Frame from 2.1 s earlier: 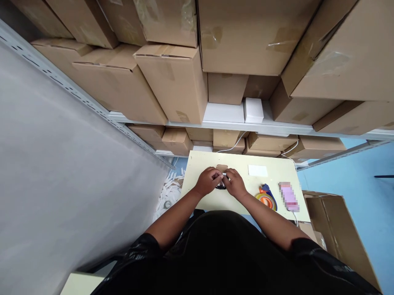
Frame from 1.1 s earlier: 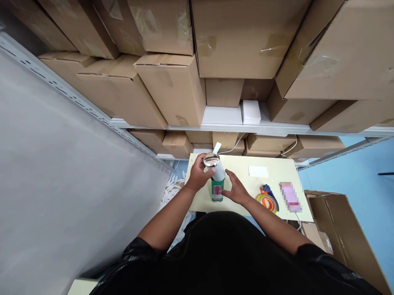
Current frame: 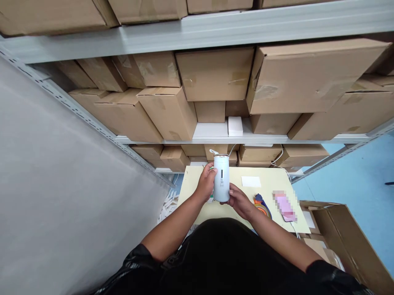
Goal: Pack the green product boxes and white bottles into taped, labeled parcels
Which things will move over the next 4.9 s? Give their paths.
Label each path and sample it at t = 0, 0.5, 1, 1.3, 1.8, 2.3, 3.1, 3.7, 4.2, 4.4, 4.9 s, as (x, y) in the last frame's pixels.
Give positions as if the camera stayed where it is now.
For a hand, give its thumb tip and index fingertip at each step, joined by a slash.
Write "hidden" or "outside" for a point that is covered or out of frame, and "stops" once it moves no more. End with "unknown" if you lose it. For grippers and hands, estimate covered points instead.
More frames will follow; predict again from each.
white bottle with metal lid: (221, 178) (235, 182) (222, 190) (208, 200) (202, 206) (201, 209) (199, 206) (200, 210) (211, 207) (217, 202) (227, 189)
left hand: (217, 167)/(217, 165) (236, 174)/(233, 169) (226, 183)/(223, 177) (208, 188)/(210, 184) (200, 196)/(203, 187) (198, 195)/(205, 186) (199, 217)/(201, 197) (204, 202)/(205, 194) (212, 199)/(218, 193) (218, 201)/(220, 188) (213, 175)/(214, 165)
right hand: (227, 189)/(222, 186) (241, 194)/(235, 188) (227, 201)/(227, 197) (211, 211)/(211, 205) (202, 218)/(205, 206) (202, 219)/(201, 212) (196, 224)/(208, 206) (208, 212)/(209, 211) (216, 193)/(219, 183) (215, 196)/(217, 184) (229, 186)/(233, 179)

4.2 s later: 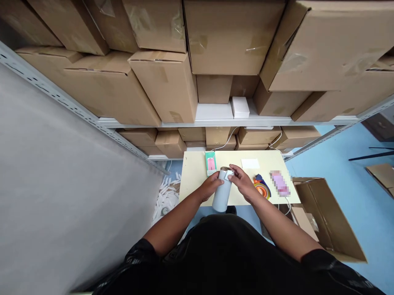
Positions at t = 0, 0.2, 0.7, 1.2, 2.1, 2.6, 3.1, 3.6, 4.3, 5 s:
white bottle with metal lid: (223, 189) (227, 184) (236, 171) (240, 173) (225, 170) (223, 167) (222, 175) (222, 177) (221, 177) (219, 179)
green product box: (211, 163) (211, 163) (213, 167) (214, 167) (218, 182) stops
left hand: (224, 182)/(227, 176) (229, 183)/(228, 171) (217, 159)/(216, 149) (212, 162)/(213, 159) (216, 187)/(216, 182) (217, 184)/(212, 173) (220, 185)/(217, 172) (219, 188)/(217, 174) stops
right hand: (229, 175)/(229, 166) (227, 178)/(226, 167) (237, 168)/(239, 162) (241, 169)/(244, 163) (227, 171)/(236, 159) (228, 167)/(236, 159) (220, 181)/(224, 167) (222, 176)/(223, 177) (222, 180)/(223, 178) (224, 184)/(220, 184)

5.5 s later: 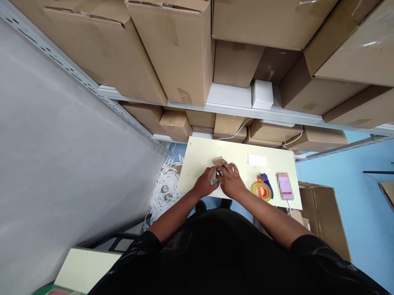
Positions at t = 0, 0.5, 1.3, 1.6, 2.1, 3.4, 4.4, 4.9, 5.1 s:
green product box: (216, 177) (217, 177) (220, 174) (218, 173) (219, 173) (216, 174) (217, 175) (219, 172) (215, 168)
left hand: (217, 183)/(217, 167) (218, 182)/(219, 167) (216, 177)/(219, 172) (215, 162)/(212, 156) (216, 175)/(217, 170) (214, 180)/(214, 177) (218, 183)/(216, 169) (214, 186)/(213, 171) (211, 180)/(210, 170)
right hand: (222, 182)/(215, 179) (222, 176)/(221, 176) (224, 178)/(222, 172) (222, 179)/(221, 174) (224, 177)/(227, 176) (222, 177)/(220, 177) (220, 183)/(223, 167) (218, 186)/(221, 173) (218, 179)/(218, 171)

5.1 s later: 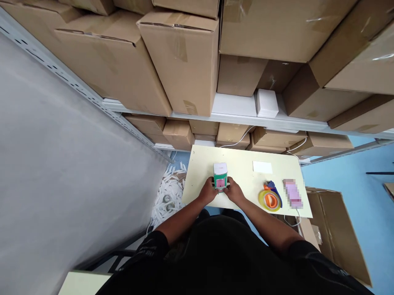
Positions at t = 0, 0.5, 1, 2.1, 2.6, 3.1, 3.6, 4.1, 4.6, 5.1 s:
green product box: (220, 176) (209, 156) (206, 153) stops
right hand: (224, 189)/(224, 179) (211, 166)/(212, 157) (209, 162)/(210, 157) (214, 199)/(214, 194) unknown

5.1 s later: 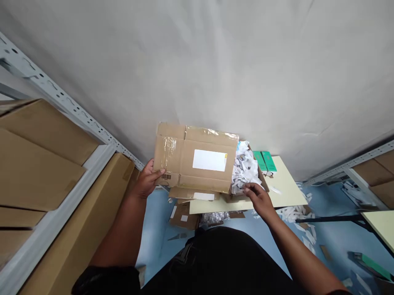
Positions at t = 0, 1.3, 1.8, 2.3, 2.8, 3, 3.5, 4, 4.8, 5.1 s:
small brown cardboard carton: (196, 159) outside outside outside outside outside outside outside outside outside
left hand: (166, 169)/(164, 159) outside outside outside outside outside outside outside outside outside
right hand: (245, 189)/(245, 186) outside outside outside outside outside outside outside outside outside

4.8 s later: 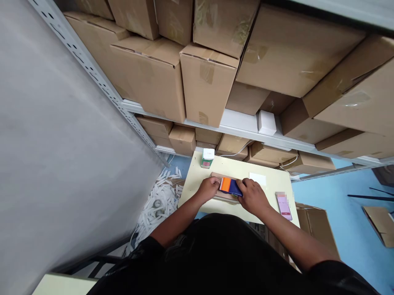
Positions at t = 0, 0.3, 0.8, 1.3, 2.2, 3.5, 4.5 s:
small brown cardboard carton: (224, 190) (224, 190) (224, 190) (231, 195) (253, 187) (263, 187) (259, 186)
blue and orange tape dispenser: (230, 186) (231, 185) (234, 189) (234, 191) (285, 199) (260, 203) (257, 193)
left hand: (220, 182)/(220, 186) (205, 179)/(207, 180) (213, 189)/(214, 192) (222, 204)/(222, 180) (227, 203)/(230, 179) (226, 201)/(230, 177) (227, 198)/(232, 176)
right hand: (241, 194)/(236, 181) (240, 193)/(235, 179) (243, 195)/(238, 183) (243, 196)/(238, 183) (297, 204)/(288, 192) (263, 206)/(265, 193) (261, 195)/(259, 187)

